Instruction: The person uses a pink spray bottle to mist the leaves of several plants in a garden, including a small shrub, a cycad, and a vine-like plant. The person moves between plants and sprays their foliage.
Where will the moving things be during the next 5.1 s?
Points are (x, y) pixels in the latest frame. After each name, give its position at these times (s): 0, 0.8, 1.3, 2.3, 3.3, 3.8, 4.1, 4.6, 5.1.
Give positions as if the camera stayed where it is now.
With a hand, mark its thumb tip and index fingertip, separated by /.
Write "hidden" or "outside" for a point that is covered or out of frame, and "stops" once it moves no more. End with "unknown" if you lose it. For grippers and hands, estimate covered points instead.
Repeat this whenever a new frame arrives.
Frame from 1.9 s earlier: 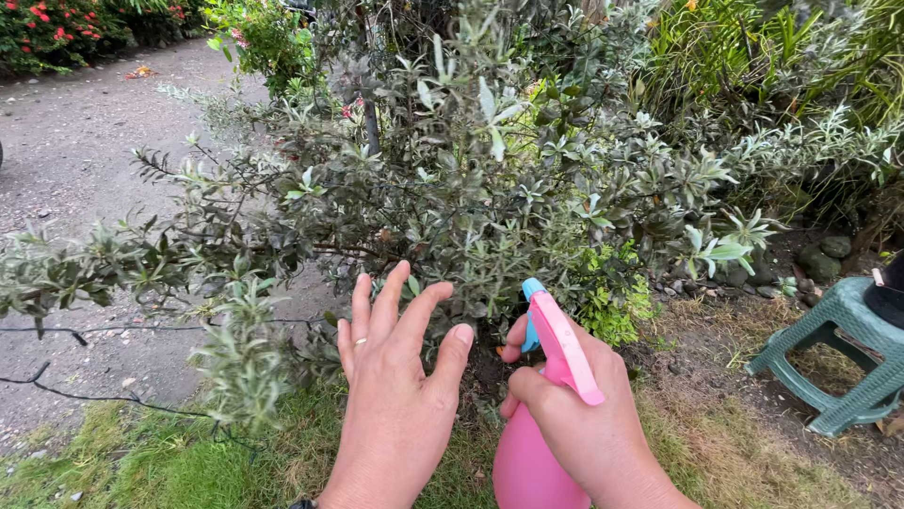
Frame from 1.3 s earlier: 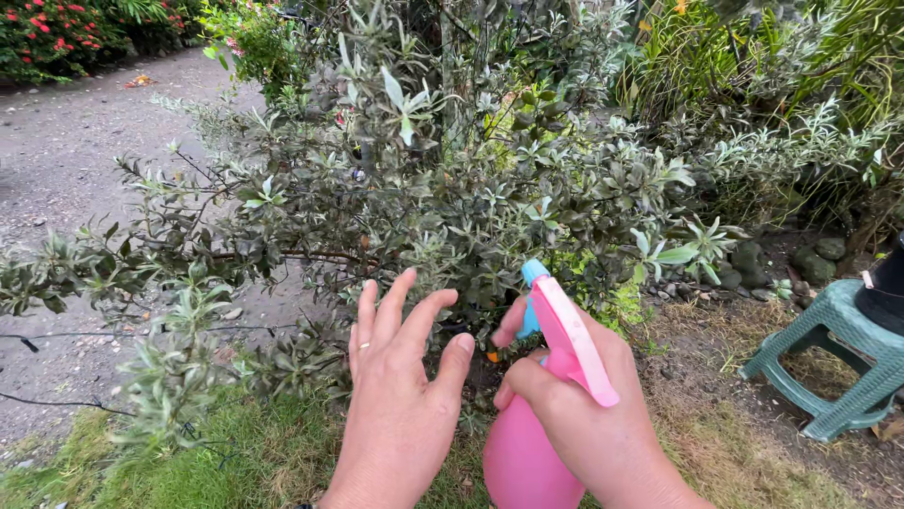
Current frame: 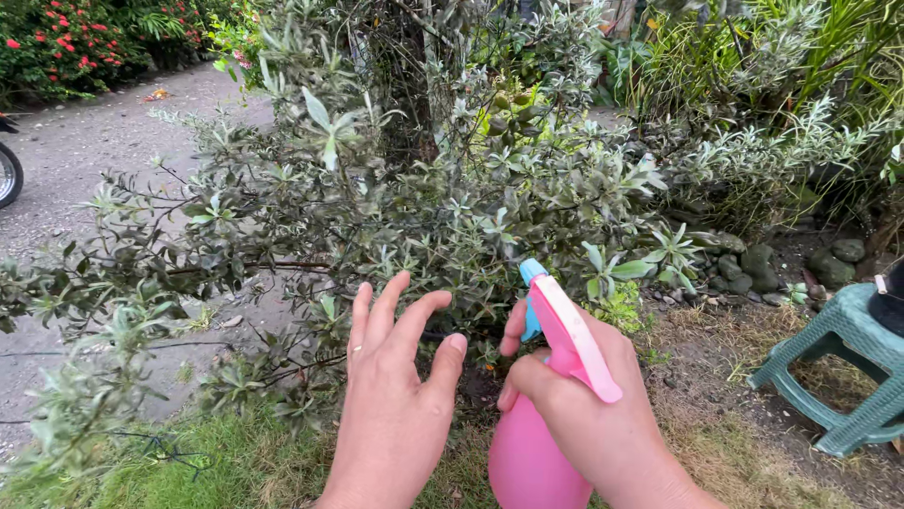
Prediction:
left hand: (458, 338)/(445, 293) (519, 338)/(504, 289) (544, 338)/(529, 290) (565, 344)/(550, 295) (649, 378)/(629, 326) (625, 349)/(613, 307) (586, 331)/(580, 291) (547, 343)/(545, 306) (584, 312)/(573, 266)
right hand: (517, 377)/(509, 334) (586, 371)/(577, 340) (608, 364)/(596, 319) (633, 373)/(626, 341) (708, 418)/(693, 378) (698, 392)/(688, 348) (645, 375)/(639, 339) (595, 388)/(596, 349) (636, 371)/(633, 349)

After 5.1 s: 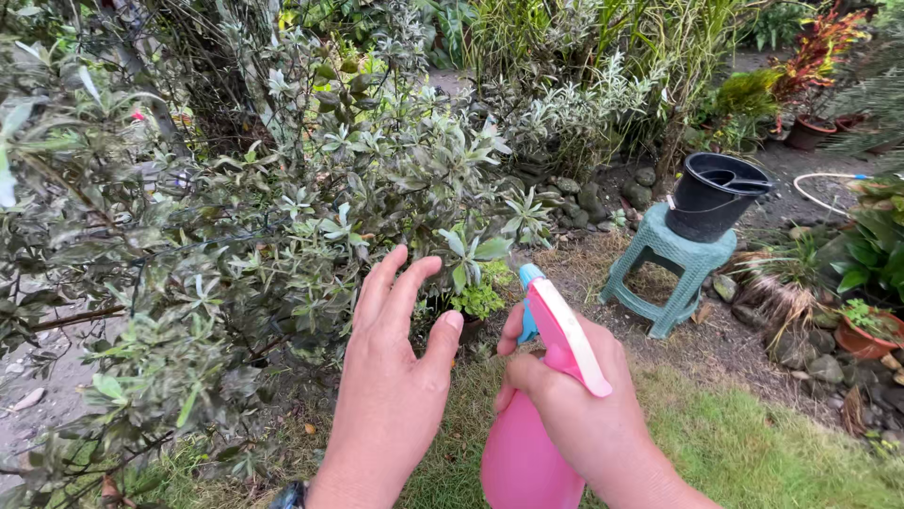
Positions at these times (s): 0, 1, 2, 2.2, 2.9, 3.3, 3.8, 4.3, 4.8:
left hand: (450, 318)/(429, 266) (550, 208)/(529, 179) (610, 201)/(586, 173) (601, 232)/(559, 198) (613, 221)/(574, 188) (620, 213)/(584, 182) (619, 212)/(584, 182) (620, 217)/(585, 186) (619, 219)/(583, 188)
right hand: (515, 369)/(508, 344) (615, 241)/(600, 219) (643, 232)/(629, 220) (647, 232)/(627, 219) (665, 221)/(648, 209) (660, 214)/(649, 208) (666, 229)/(652, 221) (668, 233)/(647, 219) (672, 236)/(648, 218)

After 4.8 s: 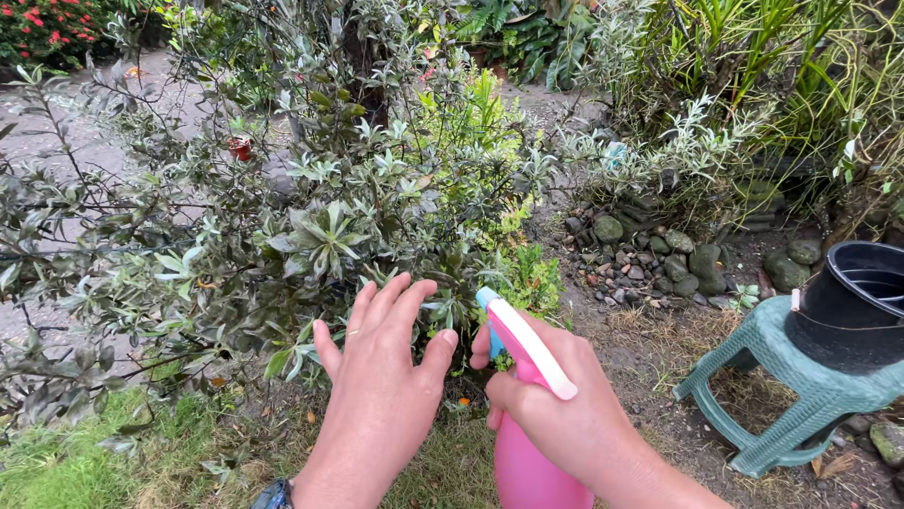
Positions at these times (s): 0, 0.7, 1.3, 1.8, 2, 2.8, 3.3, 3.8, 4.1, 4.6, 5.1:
left hand: (447, 338)/(427, 280) (453, 323)/(434, 268) (490, 320)/(474, 267) (521, 321)/(509, 271) (537, 321)/(528, 270) (546, 304)/(536, 257) (523, 307)/(511, 253) (513, 312)/(499, 256) (521, 319)/(503, 269) (553, 267)/(540, 220) (565, 220)/(558, 176)
right hand: (499, 388)/(480, 350) (500, 376)/(488, 346) (537, 375)/(527, 336) (555, 373)/(547, 331) (564, 371)/(559, 345) (577, 372)/(574, 348) (559, 372)/(554, 344) (580, 365)/(568, 319) (597, 335)/(589, 315) (620, 287)/(613, 260) (628, 242)/(626, 225)

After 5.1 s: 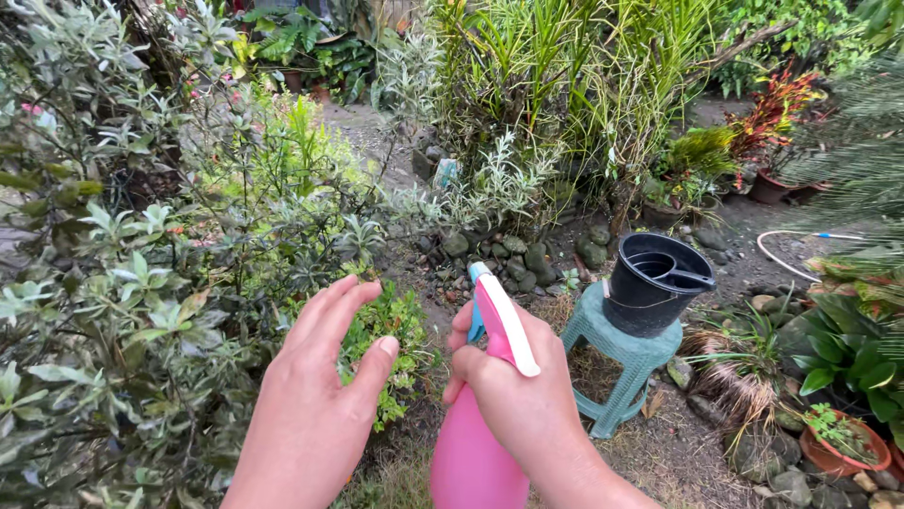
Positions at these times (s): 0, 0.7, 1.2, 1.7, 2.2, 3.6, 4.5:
left hand: (385, 347)/(368, 285) (391, 315)/(378, 266) (394, 316)/(387, 267) (436, 327)/(433, 272) (528, 324)/(521, 270) (662, 270)/(604, 236) outside
right hand: (463, 359)/(457, 335) (439, 352)/(433, 318) (432, 362)/(431, 325) (449, 377)/(449, 350) (554, 364)/(554, 341) (682, 272)/(673, 259) outside

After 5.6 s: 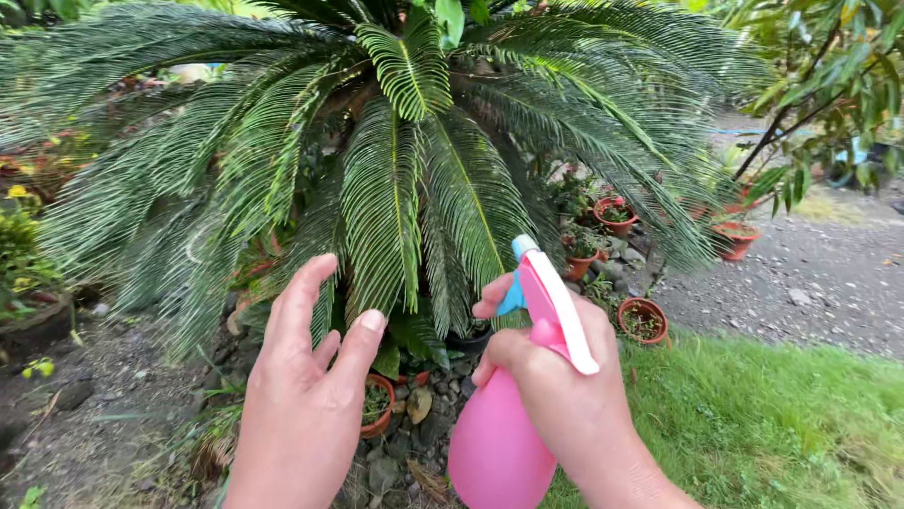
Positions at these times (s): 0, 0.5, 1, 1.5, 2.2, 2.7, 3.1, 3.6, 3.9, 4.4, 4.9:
left hand: (369, 316)/(324, 260) (385, 306)/(353, 255) (455, 297)/(431, 247) (533, 279)/(509, 235) (677, 227)/(640, 189) (743, 210)/(693, 176) (764, 222)/(715, 190) (805, 202)/(765, 172) (801, 185)/(770, 155) (767, 168)/(744, 141) (752, 167)/(727, 143)
right hand: (503, 355)/(495, 310) (473, 348)/(470, 326) (527, 340)/(525, 302) (601, 278)/(598, 254) (749, 230)/(737, 205) (811, 217)/(803, 191) (851, 233)/(840, 222) (873, 234)/(862, 209) (849, 208)/(843, 187) (799, 192)/(793, 178) (792, 189)/(787, 178)

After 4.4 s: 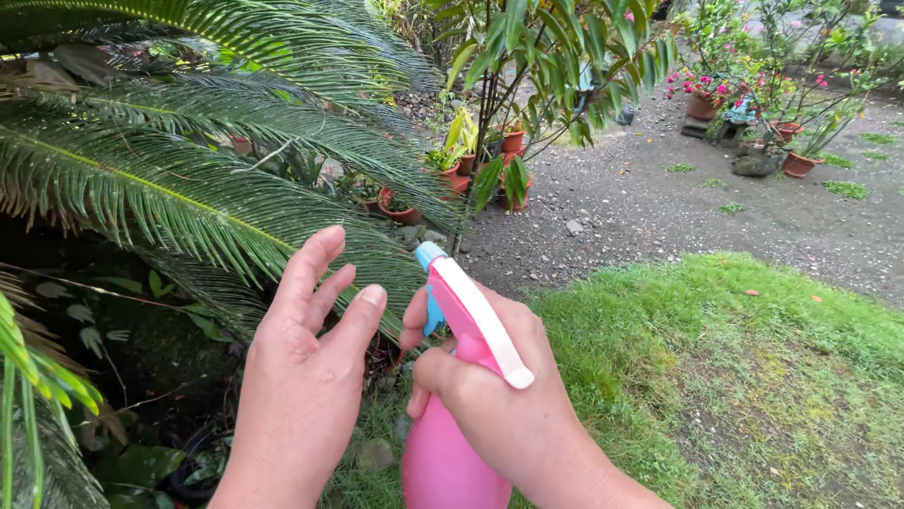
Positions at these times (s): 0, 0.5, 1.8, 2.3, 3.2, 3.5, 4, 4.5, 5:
left hand: (376, 298)/(338, 234) (368, 284)/(329, 229) (428, 225)/(372, 197) (442, 221)/(384, 198) (469, 214)/(413, 191) (477, 207)/(423, 185) (490, 198)/(431, 172) stops
right hand: (423, 370)/(412, 331) (431, 331)/(422, 302) (498, 196)/(487, 177) (506, 208)/(498, 197) (523, 201)/(515, 191) (529, 199)/(520, 189) (519, 196)/(512, 189) (521, 196)/(513, 190) (518, 168)/(512, 158)

